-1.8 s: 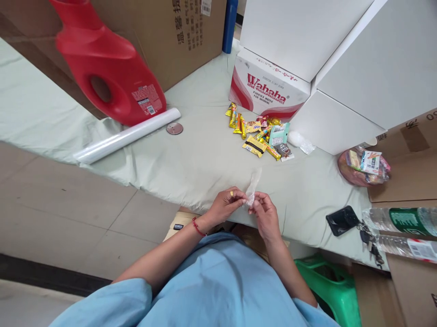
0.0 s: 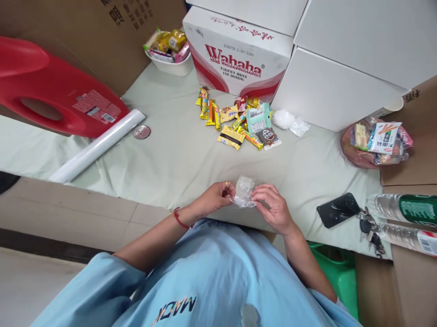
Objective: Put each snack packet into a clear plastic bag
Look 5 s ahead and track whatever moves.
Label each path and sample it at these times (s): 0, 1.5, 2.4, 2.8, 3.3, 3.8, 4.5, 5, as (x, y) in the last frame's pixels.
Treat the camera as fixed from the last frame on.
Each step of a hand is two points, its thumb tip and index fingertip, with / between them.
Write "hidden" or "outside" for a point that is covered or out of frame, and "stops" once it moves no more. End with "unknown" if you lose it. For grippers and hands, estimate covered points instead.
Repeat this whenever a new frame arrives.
clear plastic wrap sheet: (244, 192) (199, 190) (211, 204) (207, 204) (209, 205) (210, 196) (211, 185) (216, 187)
left hand: (236, 203)/(232, 198) (197, 182)/(205, 175) (204, 192)/(212, 195) (198, 193)/(202, 191) (207, 197)/(209, 199) (203, 199)/(207, 198) (200, 191)/(200, 192) (208, 186)/(209, 187)
right hand: (255, 201)/(250, 202) (197, 172)/(210, 176) (213, 195)/(221, 197) (203, 194)/(212, 196) (207, 193)/(216, 196) (214, 194)/(216, 195) (219, 189)/(221, 193) (224, 187)/(230, 191)

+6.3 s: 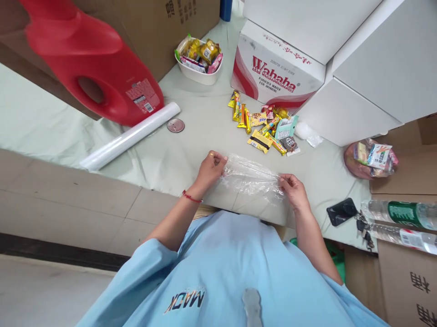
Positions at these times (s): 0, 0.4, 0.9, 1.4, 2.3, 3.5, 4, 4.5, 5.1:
clear plastic wrap sheet: (251, 178) (254, 174) (254, 176) (251, 172) (237, 174) (242, 169) (235, 167) (244, 167) (251, 177)
left hand: (228, 157)/(222, 159) (229, 171)/(224, 161) (226, 169)/(224, 162) (226, 169)/(223, 163) (211, 167)/(213, 158) (223, 173)/(220, 159) (230, 170)/(219, 157) (234, 162)/(238, 161) (237, 180)/(240, 159)
right hand: (279, 177)/(281, 178) (253, 192)/(253, 182) (259, 189)/(258, 191) (253, 186)/(256, 178) (261, 161)/(264, 164) (258, 152)/(262, 153) (242, 168)/(237, 154) (243, 177)/(242, 183) (259, 207)/(253, 204)

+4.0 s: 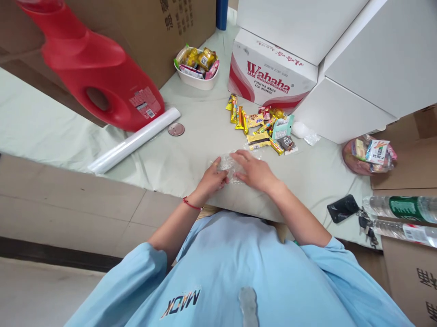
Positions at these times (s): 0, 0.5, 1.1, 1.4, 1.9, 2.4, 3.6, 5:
clear plastic wrap sheet: (234, 167) (242, 167) (250, 176) (250, 185) (251, 179) (246, 166) (239, 171) (246, 174)
left hand: (229, 170)/(219, 159) (233, 162)/(236, 161) (237, 180)/(238, 160) (239, 188)/(240, 160) (236, 192)/(242, 166) (224, 184)/(236, 175) (216, 178)/(215, 177) (235, 170)/(232, 153)
right hand: (240, 168)/(235, 155) (242, 177)/(241, 183) (258, 206)/(253, 203) (274, 183)/(272, 194) (270, 173)/(272, 172) (276, 161)/(279, 160) (277, 171)/(278, 171) (279, 212)/(271, 210)

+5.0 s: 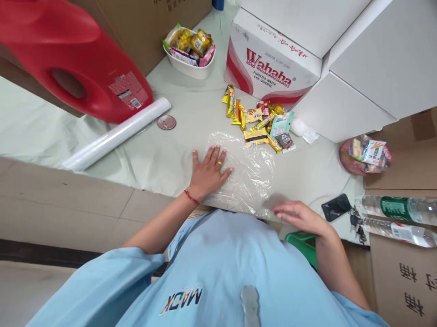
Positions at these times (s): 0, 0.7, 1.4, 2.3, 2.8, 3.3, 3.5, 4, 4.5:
mint green snack packet: (282, 124) (282, 124) (303, 122) (245, 175) (245, 175) (245, 175) (242, 174) (240, 176) (242, 164)
dark brown and white snack packet: (285, 141) (285, 141) (285, 141) (285, 141) (290, 147) (243, 177) (243, 175) (244, 176) (246, 165)
right hand: (275, 213)/(267, 210) (281, 175)/(277, 169) (308, 128)/(307, 130) (267, 157)/(266, 149) (289, 142)/(293, 144) (243, 187)/(242, 180) (241, 186)/(241, 165) (242, 186)/(240, 164) (241, 175)/(243, 152)

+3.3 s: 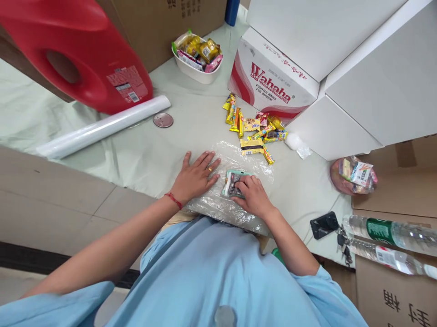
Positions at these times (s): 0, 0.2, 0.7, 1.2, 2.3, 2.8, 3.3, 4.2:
clear plastic wrap sheet: (231, 189) (231, 189) (231, 189) (231, 189) (234, 186) (230, 180) (235, 174) (238, 172)
mint green snack packet: (236, 182) (234, 181) (232, 183) (235, 171) (236, 183) stops
dark brown and white snack packet: (236, 184) (236, 182) (235, 184) (239, 173) (238, 181) stops
left hand: (218, 175)/(223, 160) (218, 175)/(223, 160) (218, 175)/(222, 160) (218, 175)/(222, 160) (204, 171)/(215, 163) (184, 176)/(207, 160) (205, 165)/(202, 171) (236, 190)/(242, 181)
right hand: (233, 195)/(234, 188) (232, 194)/(235, 172) (233, 193)/(234, 171) (233, 182)/(238, 159) (245, 218)/(238, 214) (257, 185)/(256, 187) (258, 185)/(258, 187) (270, 186)/(267, 185)

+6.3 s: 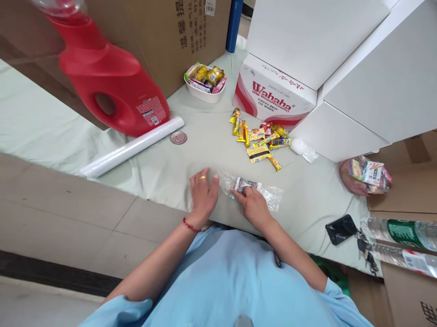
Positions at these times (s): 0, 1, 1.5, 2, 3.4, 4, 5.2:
clear plastic wrap sheet: (251, 190) (255, 193) (243, 183) hidden hidden (319, 165) (319, 165)
mint green snack packet: (244, 189) (247, 186) (243, 182) hidden hidden (319, 165) (319, 165)
white bowl of snacks: (206, 83) (206, 83) (206, 83) (206, 83) (206, 83) (206, 83) (214, 108)
left hand: (214, 177)/(212, 170) (249, 202)/(255, 189) (250, 202)/(254, 192) (227, 215)/(234, 206) (213, 195)/(217, 192) (217, 118)/(216, 113) (219, 124)/(215, 122)
right hand: (243, 198)/(230, 190) (272, 196)/(273, 192) (255, 178)/(256, 179) (228, 179)/(238, 176) unknown

